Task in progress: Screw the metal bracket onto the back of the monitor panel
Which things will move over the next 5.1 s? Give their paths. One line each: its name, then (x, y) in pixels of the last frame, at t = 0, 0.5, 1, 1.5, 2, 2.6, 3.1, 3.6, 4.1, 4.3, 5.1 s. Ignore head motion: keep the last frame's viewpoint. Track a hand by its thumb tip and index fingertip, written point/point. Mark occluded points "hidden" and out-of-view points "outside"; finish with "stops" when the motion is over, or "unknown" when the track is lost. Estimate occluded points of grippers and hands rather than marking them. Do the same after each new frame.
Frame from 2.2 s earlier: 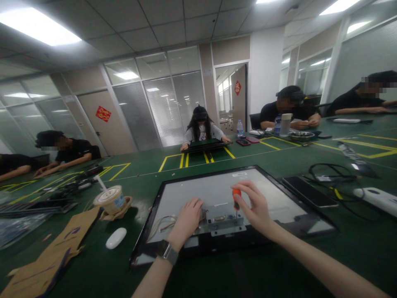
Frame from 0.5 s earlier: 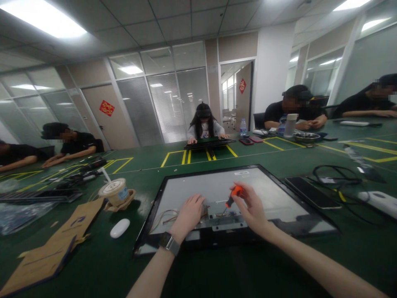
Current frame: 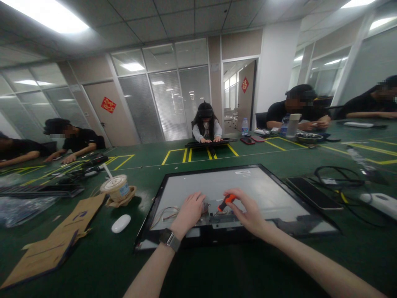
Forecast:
orange and black screwdriver: (223, 205) (230, 198) (228, 203) (223, 205) (225, 205) (225, 203) (225, 201) (231, 196) (252, 176) (255, 175) (252, 177)
left hand: (200, 204)/(205, 198) (201, 204)/(206, 198) (200, 205)/(205, 197) (200, 205)/(205, 198) (200, 205)/(205, 198) (200, 204)/(205, 198) (201, 204)/(206, 197) (200, 203)/(205, 197) (229, 216)/(234, 217) (230, 218)/(238, 217) (234, 218)/(238, 219)
right hand: (229, 202)/(225, 194) (235, 194)/(234, 184) (233, 198)/(230, 188) (228, 200)/(222, 194) (230, 200)/(224, 197) (232, 196)/(222, 186) (231, 195)/(224, 182) (235, 191)/(233, 175) (261, 166)/(264, 163) (263, 165)/(265, 164) (257, 168)/(260, 167)

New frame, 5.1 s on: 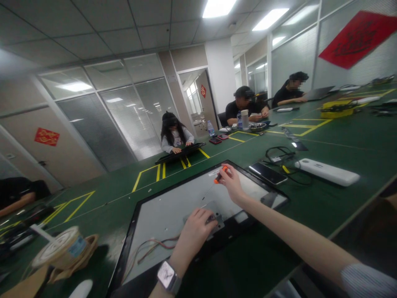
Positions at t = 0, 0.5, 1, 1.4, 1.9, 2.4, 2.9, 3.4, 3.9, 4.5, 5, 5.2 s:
orange and black screwdriver: (218, 179) (217, 180) (215, 182) (215, 182) (215, 183) (215, 183) (215, 184) (216, 183) (215, 182) (214, 192) (211, 197) (211, 198)
left hand: (214, 225)/(217, 224) (215, 224)/(218, 223) (215, 223)/(214, 225) (213, 223)/(217, 223) (213, 224)/(214, 227) (214, 224)/(215, 228) (215, 224)/(213, 229) (215, 225)/(212, 229) (213, 223)/(214, 227) (180, 215)/(179, 207) stops
right hand: (219, 169)/(222, 166) (218, 171)/(220, 168) (216, 173)/(218, 170) (215, 173)/(218, 170) (216, 173)/(218, 170) (216, 173)/(218, 170) (215, 174)/(218, 171) (218, 173)/(221, 170) (218, 171)/(220, 166) (212, 181)/(212, 170) (208, 189)/(205, 178) (208, 189)/(205, 179)

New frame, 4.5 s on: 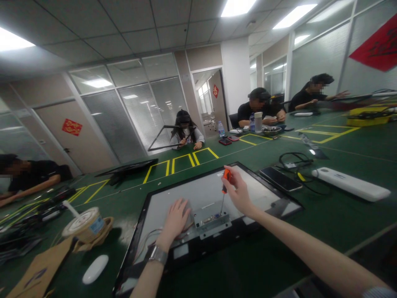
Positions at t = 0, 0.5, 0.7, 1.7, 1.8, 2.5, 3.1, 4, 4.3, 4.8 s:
orange and black screwdriver: (224, 190) (221, 195) (220, 196) (218, 199) (218, 199) (221, 201) (220, 204) stops
right hand: (223, 179)/(223, 168) (218, 187)/(216, 176) (218, 187)/(215, 177) (217, 192)/(211, 179) (215, 193)/(211, 182) (216, 192)/(214, 186) (219, 195)/(213, 191) (220, 197)/(212, 190) (216, 195)/(210, 188) (216, 195)/(212, 190)

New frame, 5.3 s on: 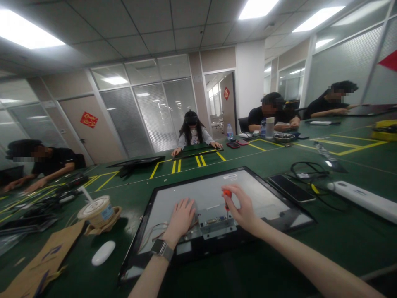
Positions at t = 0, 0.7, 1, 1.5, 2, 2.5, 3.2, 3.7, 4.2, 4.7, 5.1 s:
right hand: (227, 196)/(221, 190) (224, 193)/(221, 185) (231, 190)/(228, 193) (226, 197)/(224, 199) (231, 193)/(224, 191) (232, 194)/(224, 188) (229, 195)/(223, 194) (225, 201)/(221, 196) (232, 196)/(222, 189) (225, 195)/(217, 184) (222, 196)/(217, 187)

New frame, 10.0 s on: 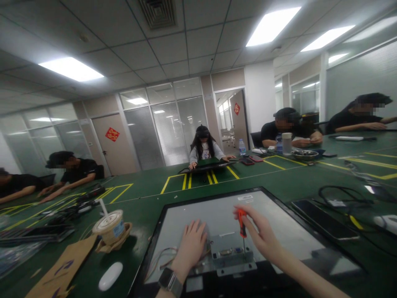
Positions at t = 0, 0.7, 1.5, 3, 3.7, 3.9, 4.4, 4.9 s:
right hand: (244, 216)/(235, 208) (241, 221)/(236, 218) (239, 219)/(236, 215) (240, 225)/(233, 219) (240, 224)/(233, 215) (243, 223)/(233, 215) (241, 223)/(235, 215) (237, 226)/(233, 215)

